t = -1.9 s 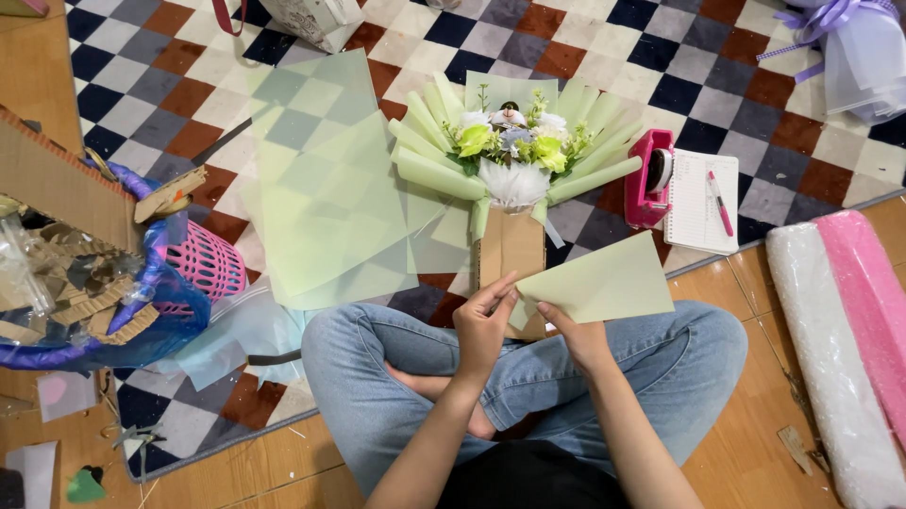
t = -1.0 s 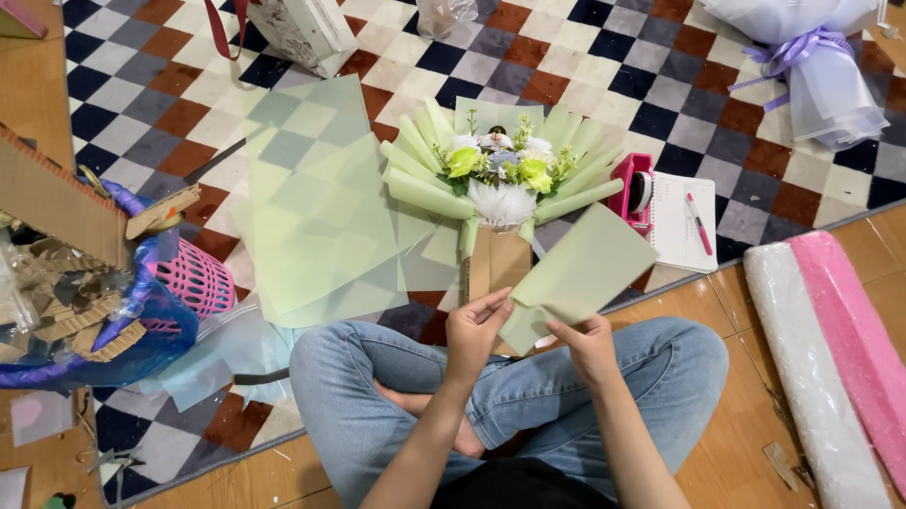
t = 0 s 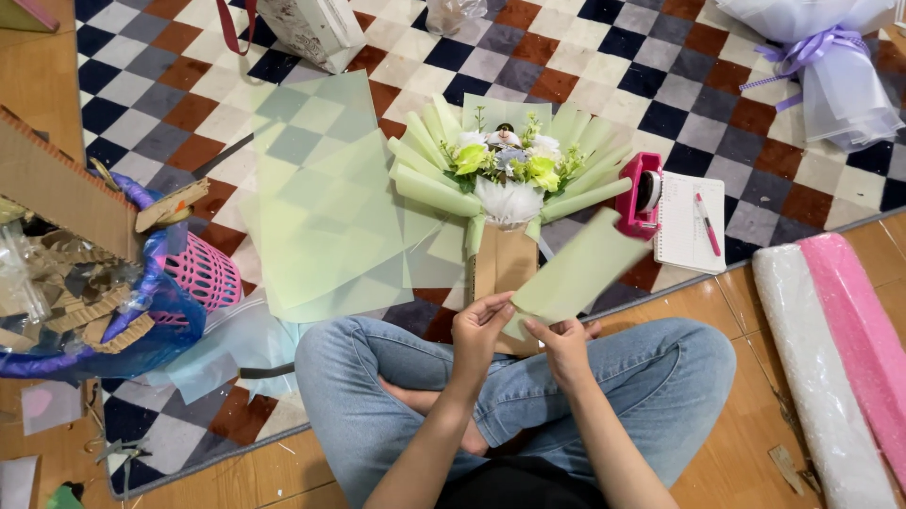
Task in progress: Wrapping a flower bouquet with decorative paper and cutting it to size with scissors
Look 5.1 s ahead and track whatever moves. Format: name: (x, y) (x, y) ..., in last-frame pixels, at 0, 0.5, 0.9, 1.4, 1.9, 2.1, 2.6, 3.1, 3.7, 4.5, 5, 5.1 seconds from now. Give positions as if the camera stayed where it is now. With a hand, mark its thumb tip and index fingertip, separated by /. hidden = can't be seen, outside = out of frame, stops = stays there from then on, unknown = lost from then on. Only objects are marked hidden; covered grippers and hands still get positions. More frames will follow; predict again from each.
small folded light green wrapping paper sheet: (578, 273) (604, 288) (610, 293) (609, 223) (586, 199) (587, 195) (582, 196) (577, 195) (579, 198) (574, 194) stops
left hand: (517, 305)/(514, 291) (531, 307)/(533, 297) (537, 285)/(545, 278) (547, 230)/(539, 215) (530, 218)/(535, 209) (524, 215)/(533, 207) (527, 209)/(533, 207) (528, 212)/(530, 212) (528, 212)/(531, 210) (530, 217)/(535, 213) (544, 235)/(540, 211) (545, 237)/(538, 214)
right hand: (520, 323)/(535, 297) (529, 318)/(550, 294) (540, 300)/(559, 279) (553, 231)/(558, 235) (531, 213)/(544, 223) (531, 208)/(545, 217) (536, 220)/(544, 220) (537, 227)/(541, 231) (535, 231)/(543, 233) stops

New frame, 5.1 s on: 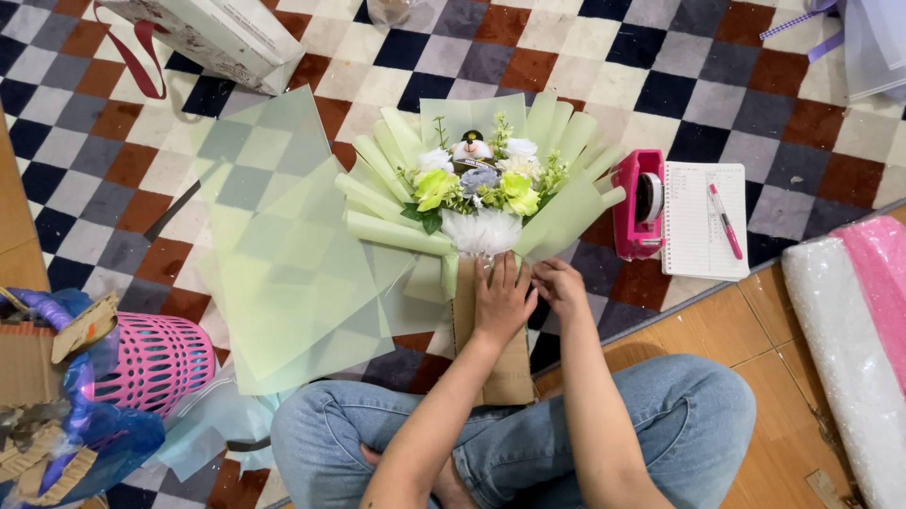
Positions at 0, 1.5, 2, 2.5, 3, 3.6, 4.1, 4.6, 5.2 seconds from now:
small folded light green wrapping paper sheet: (562, 218) (559, 364) (512, 416) (499, 408) (511, 419) (558, 377) (559, 370) (557, 371) (540, 363)
left hand: (537, 287)/(525, 263) (522, 361)/(538, 359) (489, 384)/(495, 375) (468, 381)/(468, 366) (488, 371)/(487, 358) (517, 416)/(515, 399) (512, 446)/(504, 413) (505, 422)/(500, 402) (493, 424)/(492, 407)
right hand: (534, 266)/(539, 257) (515, 393)/(532, 379) (483, 464)/(497, 446) (484, 471)/(498, 442) (485, 482)/(495, 454) (499, 439)/(516, 411) (516, 428)/(528, 409) (512, 419)/(538, 391) (499, 420)/(515, 394)

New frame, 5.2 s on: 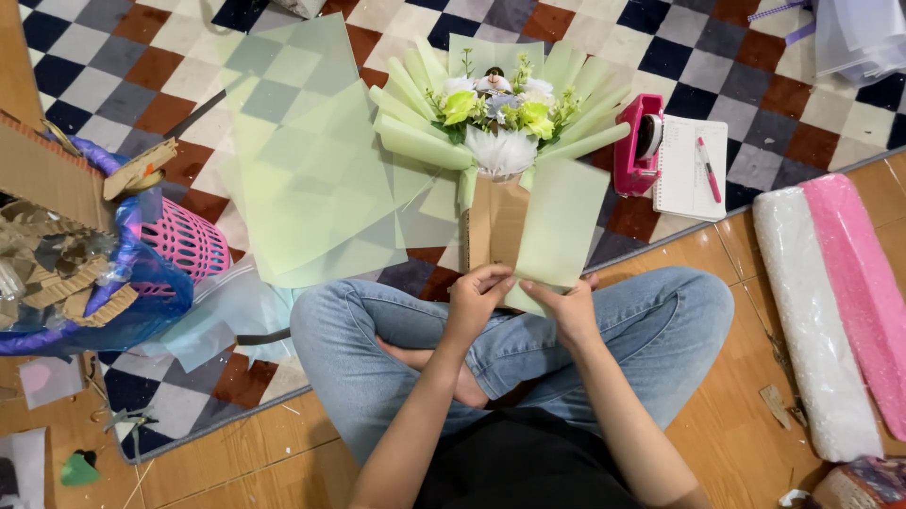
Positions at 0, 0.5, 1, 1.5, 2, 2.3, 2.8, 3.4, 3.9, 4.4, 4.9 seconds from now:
small folded light green wrapping paper sheet: (561, 230) (589, 255) (604, 238) (598, 225) (590, 228) (595, 229) (604, 238) (611, 235) (599, 167) (577, 156) (576, 161)
left hand: (516, 279)/(515, 268) (521, 281)/(526, 271) (531, 276)/(527, 268) (529, 278)/(526, 267) (517, 274)/(517, 259) (512, 271)/(512, 254) (514, 275)/(516, 252) (523, 249)/(525, 231) (532, 183)/(534, 176) (515, 180)/(515, 179) (514, 167)/(516, 168)
right hand: (517, 285)/(532, 267) (524, 291)/(539, 266) (527, 284)/(544, 257) (528, 282)/(546, 247) (555, 265)/(572, 247) (564, 266)/(577, 252) (538, 279)/(555, 237) (546, 261)/(554, 238) (532, 185)/(545, 178) (527, 180)/(540, 173) (528, 179)/(532, 183)

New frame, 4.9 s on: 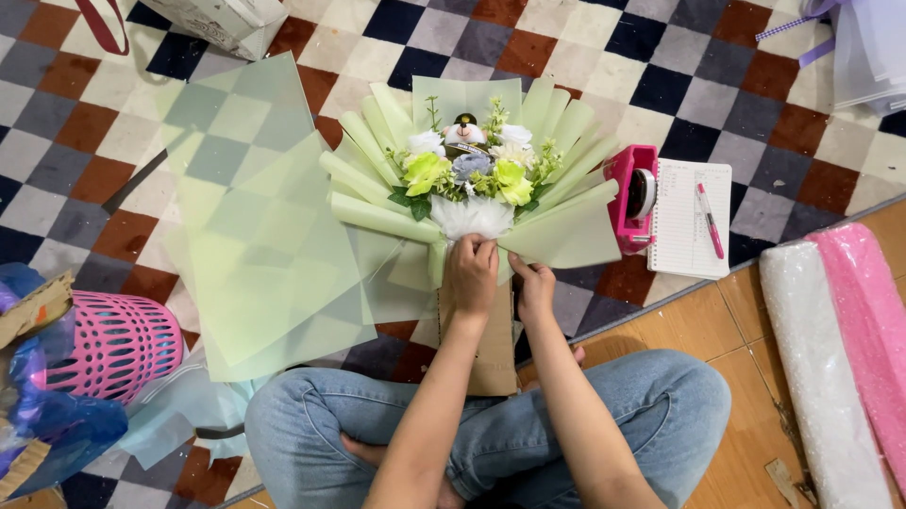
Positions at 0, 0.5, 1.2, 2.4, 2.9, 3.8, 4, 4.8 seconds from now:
small folded light green wrapping paper sheet: (563, 232) (564, 227) (562, 224) (559, 224) (559, 229) (543, 219) stops
left hand: (492, 244)/(494, 245) (495, 253)/(500, 248) (506, 255)/(512, 249) (519, 274)/(509, 246) (518, 282)/(507, 251) (519, 281)/(500, 250) (518, 283)/(497, 252) (527, 281)/(502, 250)
right hand: (510, 250)/(515, 250) (506, 248)/(511, 245) (514, 248)/(520, 246) (518, 254)/(520, 246) (542, 252)/(549, 245) (576, 195)/(579, 195) (582, 215)/(594, 209) (587, 207)/(590, 221)

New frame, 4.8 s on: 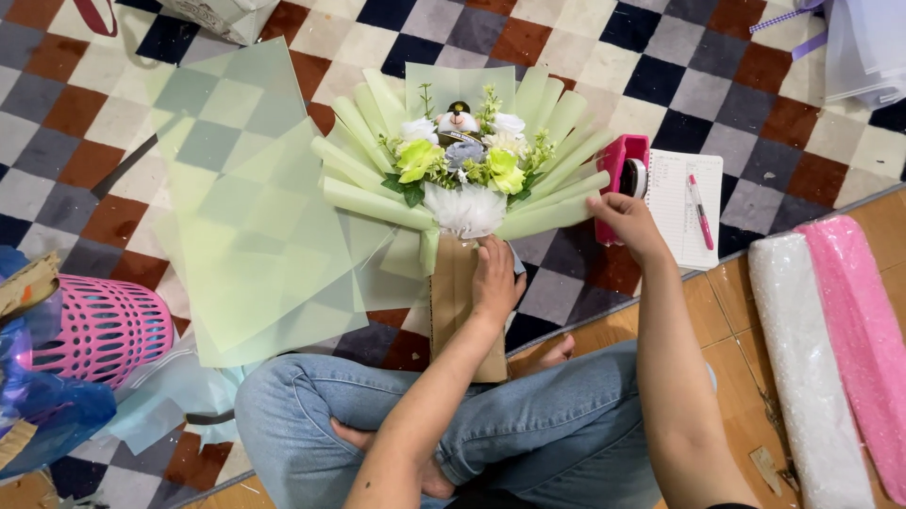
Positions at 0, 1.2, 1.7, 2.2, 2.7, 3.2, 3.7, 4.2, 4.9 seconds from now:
right hand: (588, 200)/(590, 215) (510, 238)/(517, 230) (509, 240)/(512, 231) (509, 242)/(515, 233) (512, 242)/(517, 234) (510, 243)/(516, 237) (514, 244)/(516, 235) (514, 243)/(516, 242) (519, 243)/(524, 235)

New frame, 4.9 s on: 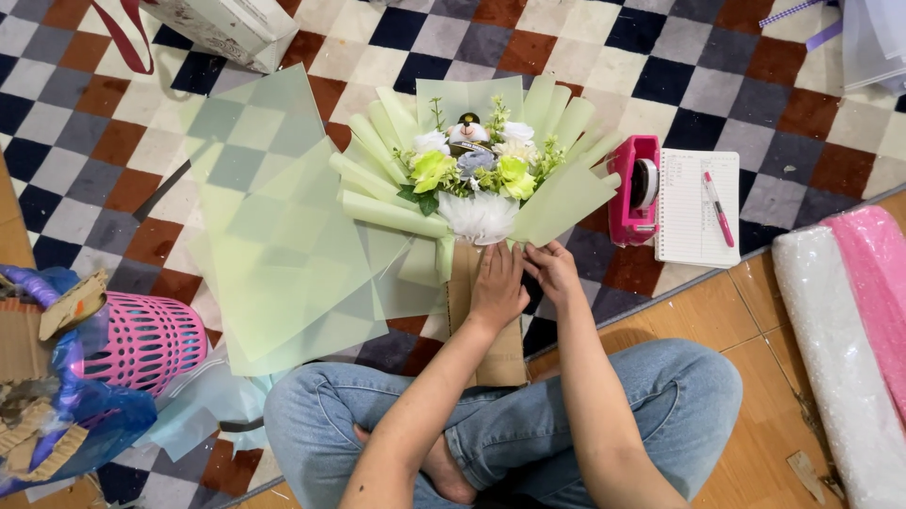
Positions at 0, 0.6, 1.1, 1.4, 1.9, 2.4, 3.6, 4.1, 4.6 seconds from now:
small folded light green wrapping paper sheet: (563, 205) (549, 199) (554, 224) (570, 254) (598, 317) (596, 346) (571, 333) (578, 320) (592, 349)
left hand: (523, 289)/(517, 245) (527, 282)/(512, 243) (510, 276)/(502, 262) (521, 326)/(514, 306) (525, 400)/(519, 371) (514, 408)/(508, 383) (517, 407)/(507, 379) (514, 398)/(504, 369) (504, 385)/(501, 362)
right hand: (527, 246)/(532, 237) (514, 242)/(519, 239) (521, 268)/(526, 265) (541, 315)/(550, 306) (544, 383)/(553, 365) (536, 392)/(543, 373) (542, 405)/(544, 390) (540, 393)/(540, 379) (639, 374)/(605, 365)

